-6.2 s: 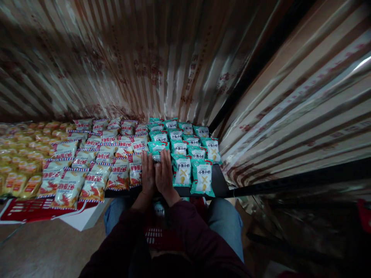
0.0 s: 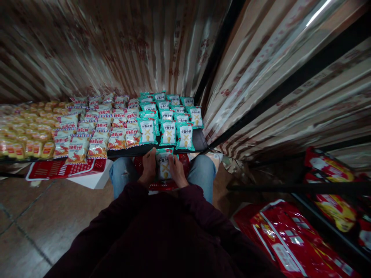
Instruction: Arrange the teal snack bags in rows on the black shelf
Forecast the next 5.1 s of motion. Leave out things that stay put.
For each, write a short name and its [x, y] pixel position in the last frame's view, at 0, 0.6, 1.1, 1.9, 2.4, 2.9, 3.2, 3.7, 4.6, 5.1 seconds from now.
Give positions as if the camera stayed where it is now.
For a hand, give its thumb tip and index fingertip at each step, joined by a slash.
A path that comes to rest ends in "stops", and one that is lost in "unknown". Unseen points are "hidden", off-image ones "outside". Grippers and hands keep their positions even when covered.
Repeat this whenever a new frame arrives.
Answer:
teal snack bag: [164, 164] [163, 159] [164, 158] [167, 155] [166, 154] [162, 153] [159, 156] stops
left hand: [155, 147]/[157, 155] [159, 155]/[160, 156] [159, 152]/[160, 155] [159, 157]/[159, 153] [160, 157]/[161, 153] [163, 157]/[164, 155] unknown
right hand: [170, 156]/[167, 161] [171, 153]/[167, 157] [170, 157]/[166, 160] [172, 157]/[171, 154] [170, 159]/[171, 151] [165, 163]/[166, 153] [167, 163]/[163, 155] [172, 157]/[171, 153] [172, 160]/[169, 153] [170, 161]/[167, 154]

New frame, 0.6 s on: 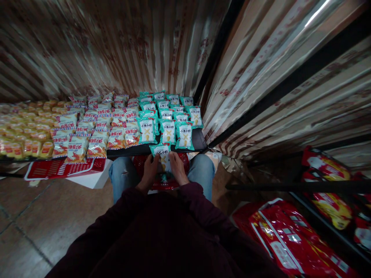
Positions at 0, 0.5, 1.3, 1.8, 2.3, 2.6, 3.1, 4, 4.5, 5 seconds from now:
right hand: [170, 153]/[167, 156] [170, 157]/[166, 159] [172, 156]/[171, 153] [170, 158]/[171, 151] [164, 163]/[165, 152] [167, 162]/[163, 154] [172, 157]/[170, 152] [172, 159]/[169, 152] [169, 160]/[166, 153] [159, 164]/[161, 152]

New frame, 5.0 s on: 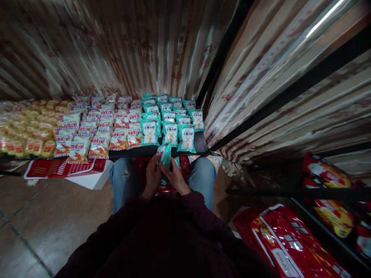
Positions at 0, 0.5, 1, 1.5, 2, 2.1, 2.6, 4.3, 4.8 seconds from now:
teal snack bag: [165, 157] [164, 157] [164, 155] [160, 150] [152, 141] [152, 140] [151, 140] [153, 134] [153, 133]
left hand: [160, 163]/[160, 156] [158, 163]/[155, 155] [159, 161]/[155, 154] [155, 156]/[150, 148] [147, 147]/[144, 140] [147, 146]/[143, 139] [150, 148]/[144, 139] [152, 142]/[143, 132] [152, 141]/[142, 131]
right hand: [161, 166]/[163, 154] [167, 162]/[169, 152] [168, 159]/[167, 151] [162, 151]/[161, 149] [155, 143]/[155, 140] [154, 143]/[155, 139] [153, 143]/[159, 135] [153, 134]/[157, 127] [153, 135]/[160, 128]

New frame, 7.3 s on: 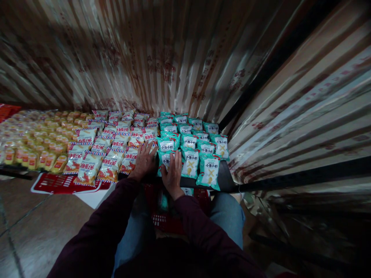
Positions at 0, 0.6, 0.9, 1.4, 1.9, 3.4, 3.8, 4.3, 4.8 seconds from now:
left hand: [154, 158]/[157, 148] [154, 159]/[157, 149] [155, 157]/[157, 149] [151, 137]/[145, 128] [153, 139]/[147, 128] [163, 164]/[160, 151] [163, 163]/[158, 151] [164, 168]/[158, 155] [163, 181]/[160, 168]
right hand: [164, 165]/[171, 153] [163, 164]/[169, 152] [163, 163]/[169, 151] [163, 164]/[169, 152] [163, 164]/[169, 152] [167, 163]/[169, 153] [166, 164]/[171, 153] [171, 176]/[175, 164] [170, 181]/[173, 168]

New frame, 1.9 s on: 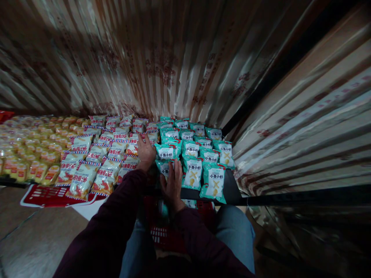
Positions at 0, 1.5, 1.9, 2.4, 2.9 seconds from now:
left hand: [152, 146]/[146, 135] [163, 175]/[159, 161] [163, 174]/[157, 160] [164, 180]/[158, 166] [164, 195]/[160, 181]
right hand: [163, 175]/[170, 162] [167, 173]/[169, 162] [167, 175]/[172, 163] [172, 188]/[177, 175] [171, 194]/[174, 181]

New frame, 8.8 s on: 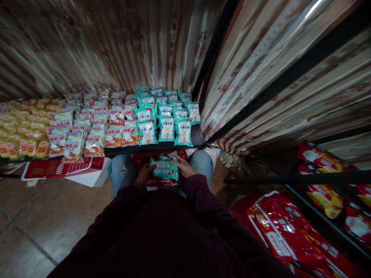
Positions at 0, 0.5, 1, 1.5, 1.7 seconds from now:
left hand: [157, 165]/[156, 163] [157, 168]/[153, 164] [161, 175]/[161, 172] [162, 174]/[163, 170] [163, 173]/[163, 170]

